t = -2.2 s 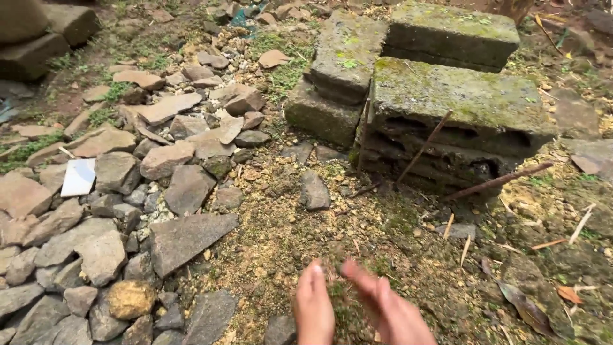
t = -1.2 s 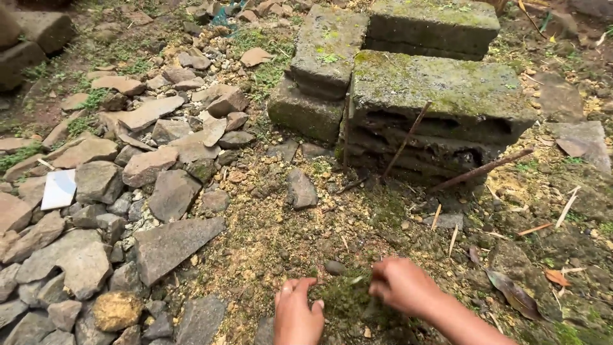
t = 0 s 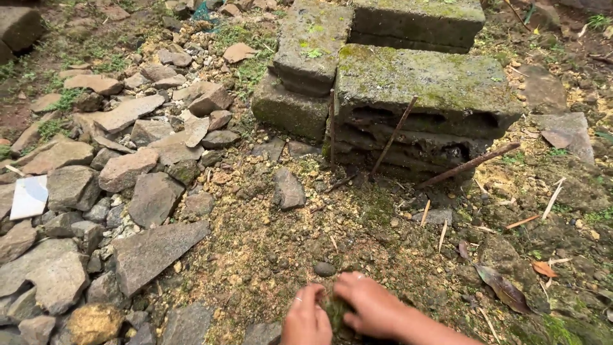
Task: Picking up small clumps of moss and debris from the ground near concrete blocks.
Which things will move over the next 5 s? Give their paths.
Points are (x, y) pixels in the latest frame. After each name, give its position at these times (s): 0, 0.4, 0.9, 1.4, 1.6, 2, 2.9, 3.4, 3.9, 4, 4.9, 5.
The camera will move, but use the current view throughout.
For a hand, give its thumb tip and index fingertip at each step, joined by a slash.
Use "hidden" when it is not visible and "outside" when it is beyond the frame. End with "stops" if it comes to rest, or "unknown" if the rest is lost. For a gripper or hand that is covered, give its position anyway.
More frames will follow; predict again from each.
green moss clump: (336, 311) (332, 298) (342, 292) (343, 299) (352, 288) (311, 321) stops
left hand: (316, 310)/(324, 288) (321, 311)/(318, 295) (329, 331)/(322, 311) (317, 325)/(326, 313) (299, 320)/(300, 294) (334, 335)/(319, 325) (282, 279)/(261, 262) (283, 279)/(266, 264) stops
right hand: (348, 316)/(336, 297) (351, 292)/(338, 279) (348, 297)/(350, 292) (356, 300)/(351, 290) (365, 296)/(341, 282) (350, 272)/(339, 258) (342, 296)/(349, 290) (341, 290)/(345, 291) (372, 281)/(365, 272) (369, 280)/(367, 274) (377, 266)/(375, 266) (377, 267)/(372, 264)

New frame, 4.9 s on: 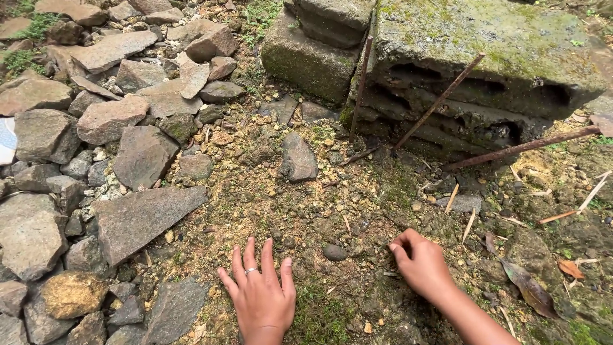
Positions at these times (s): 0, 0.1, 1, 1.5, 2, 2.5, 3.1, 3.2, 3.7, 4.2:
left hand: (288, 260)/(270, 241) (288, 259)/(270, 242) (288, 259)/(269, 241) (288, 260)/(269, 243) (287, 260)/(269, 243) (286, 261)/(270, 243) (272, 263)/(260, 245) (271, 264)/(259, 245) (278, 265)/(266, 249) (277, 262)/(273, 252)
right hand: (394, 253)/(391, 252) (394, 254)/(388, 250) (340, 231)/(338, 227) (317, 249)/(327, 250) (311, 260)/(323, 269) (312, 317)/(301, 297) (321, 288)/(324, 283) (331, 269)/(326, 264) (288, 231)/(296, 232) (250, 221)/(272, 225)

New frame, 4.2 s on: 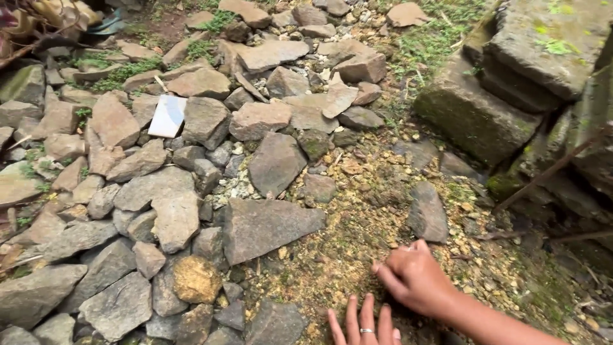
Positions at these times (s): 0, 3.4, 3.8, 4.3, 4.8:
left hand: (395, 327)/(386, 309) (399, 331)/(381, 307) (413, 330)/(390, 299) outside outside
right hand: (375, 268)/(400, 283) (423, 185)/(421, 189) (476, 278)/(501, 320) outside outside

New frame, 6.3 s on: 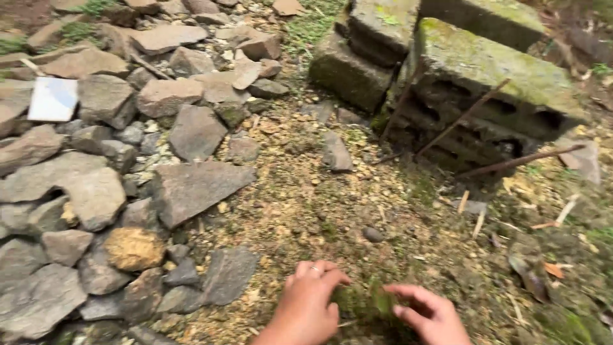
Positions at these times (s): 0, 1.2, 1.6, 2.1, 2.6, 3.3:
green moss clump: (369, 301) (340, 296) (331, 304) (350, 328) (340, 330) (347, 330)
left hand: (330, 309)/(348, 282) (314, 310)/(325, 277) (317, 319)/(330, 289) (331, 333)/(339, 325) (321, 315)/(330, 299) (345, 285)/(342, 278)
right hand: (395, 310)/(388, 289) (363, 304)/(356, 277) (345, 308)/(338, 299) (363, 313)/(354, 300) (350, 306)/(351, 304) (359, 283)/(364, 285)

